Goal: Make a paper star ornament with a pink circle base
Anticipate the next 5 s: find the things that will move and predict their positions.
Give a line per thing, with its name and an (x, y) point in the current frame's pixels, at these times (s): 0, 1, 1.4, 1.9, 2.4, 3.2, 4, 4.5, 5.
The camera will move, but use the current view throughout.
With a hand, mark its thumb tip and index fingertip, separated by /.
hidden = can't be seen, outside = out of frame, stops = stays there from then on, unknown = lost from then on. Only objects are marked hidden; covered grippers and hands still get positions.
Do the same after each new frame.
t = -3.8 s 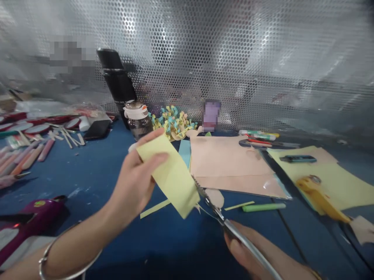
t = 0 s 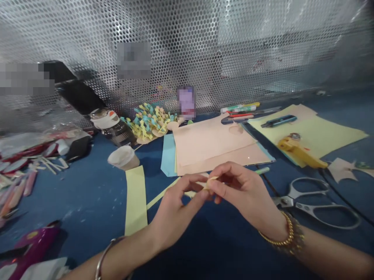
narrow yellow paper strip: (205, 186) (208, 192) (210, 195) (208, 195) (208, 196) (209, 198) (207, 192) (208, 193) (208, 196)
left hand: (206, 194)/(207, 184) (207, 192)/(209, 194) (204, 197)/(215, 192) (208, 193)/(212, 201) (205, 188)/(201, 190) (209, 202)/(205, 199) (204, 190)/(205, 196) (205, 191)/(205, 193) (207, 194)/(208, 195)
right hand: (209, 183)/(212, 181) (214, 196)/(216, 201) (212, 196)/(212, 204) (211, 195)/(214, 193) (211, 199)/(210, 195) (212, 198)/(212, 196) (214, 196)/(212, 196) stops

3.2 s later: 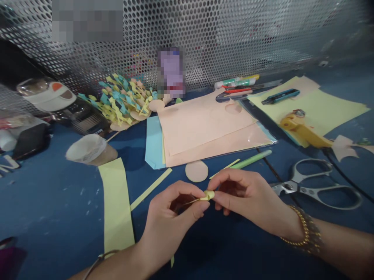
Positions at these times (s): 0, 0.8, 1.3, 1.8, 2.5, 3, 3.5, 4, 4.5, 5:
narrow yellow paper strip: (207, 196) (204, 188) (204, 189) (206, 192) (202, 198) (203, 195) (206, 198) (205, 197) (206, 203) (206, 197)
left hand: (206, 202)/(202, 198) (200, 187)/(201, 193) (201, 188)/(201, 189) (204, 191)/(205, 193) (204, 189)/(203, 196) (203, 190)/(204, 196) (206, 193)/(206, 199) (208, 199)/(209, 194) (210, 202)/(208, 191) (208, 194)/(205, 195)
right hand: (211, 197)/(210, 194) (213, 195)/(211, 193) (210, 190)/(210, 186) (210, 193)/(209, 190) (210, 193)/(211, 190) (212, 195)/(211, 197) (214, 195)/(215, 199) (212, 197)/(215, 203) (210, 195)/(214, 200) (210, 195)/(214, 199)

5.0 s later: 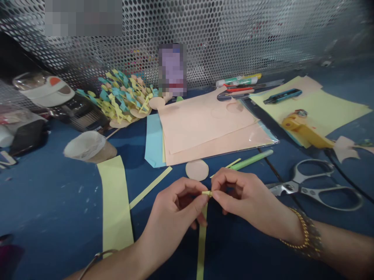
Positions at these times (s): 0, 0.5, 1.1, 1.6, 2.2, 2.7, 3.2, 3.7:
left hand: (208, 194)/(206, 194) (211, 195)/(209, 196) (208, 197)/(211, 200) (210, 198)/(210, 202) (208, 190)/(208, 200) (208, 193)/(209, 198) stops

